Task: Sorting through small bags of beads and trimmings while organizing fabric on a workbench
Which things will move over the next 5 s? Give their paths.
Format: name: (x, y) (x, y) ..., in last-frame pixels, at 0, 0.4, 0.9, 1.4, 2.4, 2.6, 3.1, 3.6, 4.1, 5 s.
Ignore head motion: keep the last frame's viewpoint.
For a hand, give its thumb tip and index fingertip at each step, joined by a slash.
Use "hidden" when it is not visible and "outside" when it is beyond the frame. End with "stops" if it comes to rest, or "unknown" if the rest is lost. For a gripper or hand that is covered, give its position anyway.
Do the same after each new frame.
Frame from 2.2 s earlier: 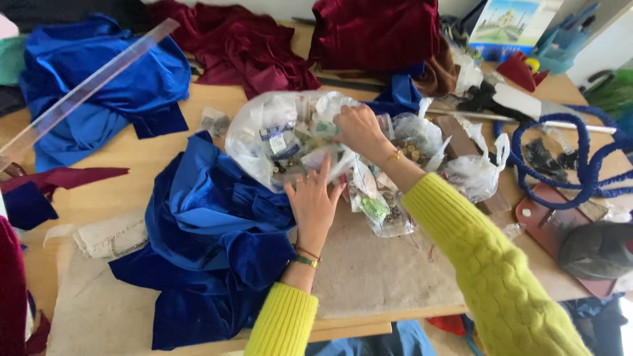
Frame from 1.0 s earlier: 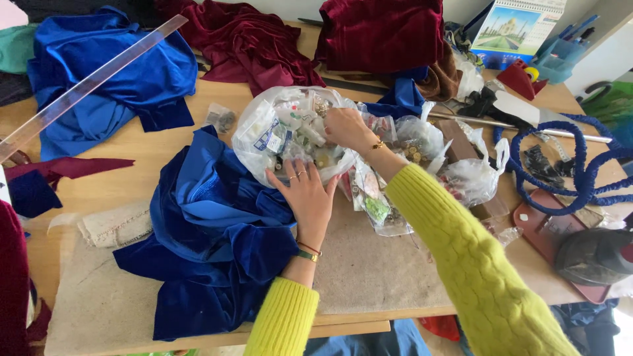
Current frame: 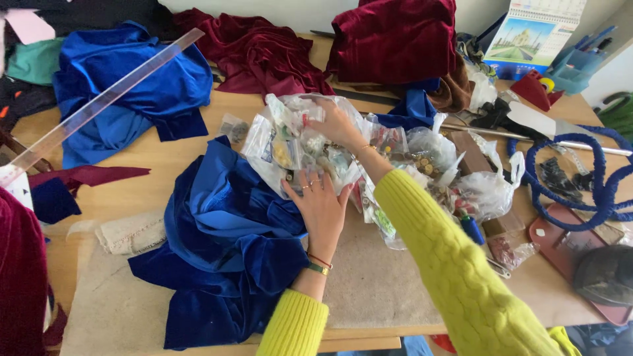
left hand: (353, 184)/(324, 176) (339, 174)/(321, 180) (334, 178)/(320, 168) (338, 175)/(320, 168) (309, 174)/(299, 153) (268, 179)/(236, 167) (266, 174)/(256, 165) (252, 182)/(236, 171) (253, 174)/(241, 161) (272, 173)/(248, 156)
right hand: (308, 126)/(314, 101) (313, 151)/(311, 149) (343, 163)/(331, 149) (344, 118)/(340, 116) (308, 146)/(306, 131) (295, 186)/(277, 171) (339, 112)/(332, 108) (289, 164)/(279, 144) (299, 136)/(296, 116) (294, 127)/(302, 120)

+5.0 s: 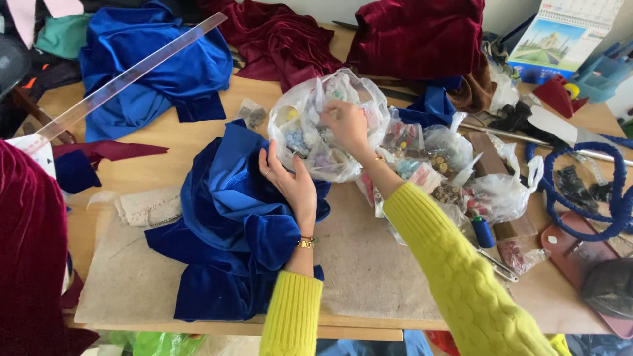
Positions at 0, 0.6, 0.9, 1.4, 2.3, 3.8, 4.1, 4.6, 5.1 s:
small clear packet of blue beads: hidden (321, 115) (324, 116) (357, 95) (357, 95) hidden hidden hidden hidden
left hand: (295, 160)/(273, 141) (312, 149)/(312, 143) (312, 145)/(315, 145) (303, 153)/(286, 141) (305, 179)/(281, 151) (309, 176)/(279, 155) (309, 177)/(282, 156) (319, 178)/(303, 143) (345, 190)/(337, 182)
right hand: (318, 116)/(326, 110) (351, 107)/(352, 114) (351, 115)/(352, 120) (373, 99)/(391, 72) (326, 137)/(319, 124) (321, 131)/(318, 121) (311, 136)/(311, 122) (359, 169)/(352, 141) (352, 138)/(351, 127)

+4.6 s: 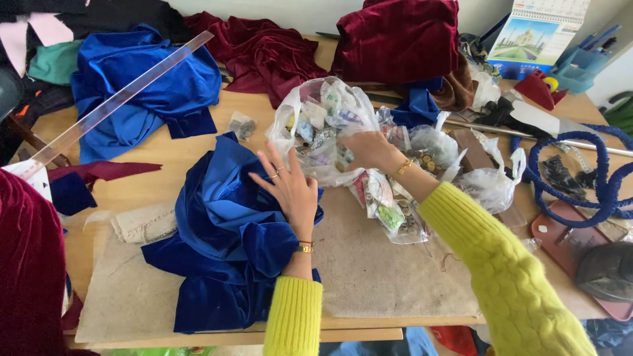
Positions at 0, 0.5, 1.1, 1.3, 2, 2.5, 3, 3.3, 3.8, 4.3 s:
long dark red thread: hidden hidden hidden hidden (510, 242) (498, 307) (473, 311) (490, 313) (562, 296) (581, 297)
left hand: (308, 183)/(289, 150) (335, 193)/(327, 186) (319, 166)/(316, 163) (330, 171)/(313, 143) (484, 251)/(480, 210) (397, 315)/(400, 320) (326, 323)/(328, 325) (317, 325)/(319, 329) (403, 287)/(402, 283) (397, 195)/(385, 195)
right hand: (348, 172)/(339, 145) (339, 142)/(337, 132) (339, 155)/(342, 151) (335, 142)/(333, 125) (588, 267)/(571, 266) outside outside outside (493, 275)/(492, 282) (479, 231)/(485, 212)

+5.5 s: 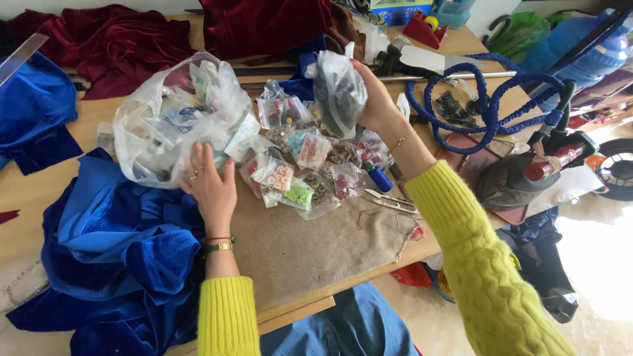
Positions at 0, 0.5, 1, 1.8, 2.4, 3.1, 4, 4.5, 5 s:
large translucent plastic bag of packets: (181, 121) (174, 119) (168, 118) (173, 118) stops
knotted bag of dark and gold buttons: (338, 92) (325, 112) (249, 128) stops
knotted white bag of red buttons: (381, 143) (381, 143) (381, 143) (381, 143) (381, 143) (381, 143) (383, 134) (402, 75) (384, 105)
red-printed packet of pastel buttons: (310, 148) (310, 148) (310, 148) (310, 148) (310, 148) (301, 120) (308, 120) stops
left hand: (231, 161)/(206, 144) (222, 164)/(188, 147) (225, 168)/(193, 148) (226, 169)/(195, 149) (227, 169)/(195, 148) (229, 168)/(197, 148) (232, 166)/(202, 145) stops
right hand: (351, 61)/(333, 74) (315, 100)/(327, 103) (286, 111)/(286, 87) (291, 141)/(285, 137) (311, 151)/(309, 115) (286, 171)/(275, 140) (385, 142)/(396, 124) (433, 74)/(430, 63) (412, 88)/(387, 86)

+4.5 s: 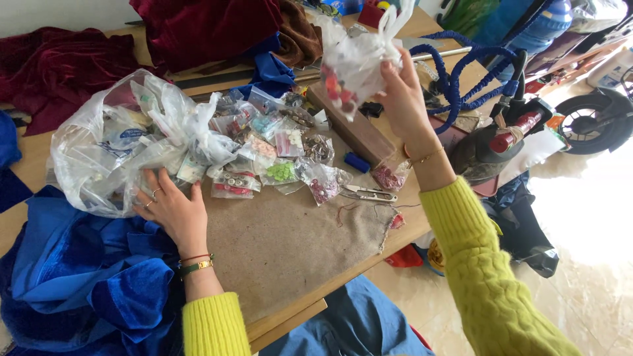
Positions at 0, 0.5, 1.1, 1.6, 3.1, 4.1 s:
crumpled blue velvet garment: (89, 277) (89, 277) (89, 277) (89, 277) (89, 277) (139, 294)
knotted white bag of red buttons: (354, 67) (343, 100) (347, 110) (264, 137) stops
left hand: (197, 184)/(162, 171) (196, 186)/(159, 170) (196, 185)/(159, 170) (199, 185)/(162, 170) outside (236, 329)/(231, 331)
right hand: (383, 63)/(378, 52) (365, 80)/(340, 81) (341, 92)/(324, 93) (277, 194)/(268, 162) (309, 322)/(295, 316) (285, 298)/(276, 277)

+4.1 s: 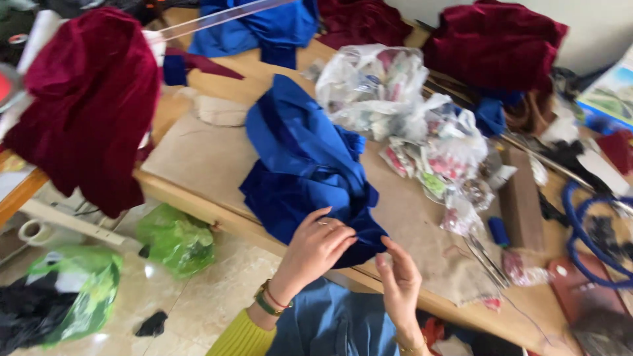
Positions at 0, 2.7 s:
crumpled blue velvet garment: (309, 168) (295, 123)
left hand: (356, 237)/(353, 235) (363, 74)/(372, 91)
right hand: (380, 260)/(386, 242) (381, 235)/(370, 229)

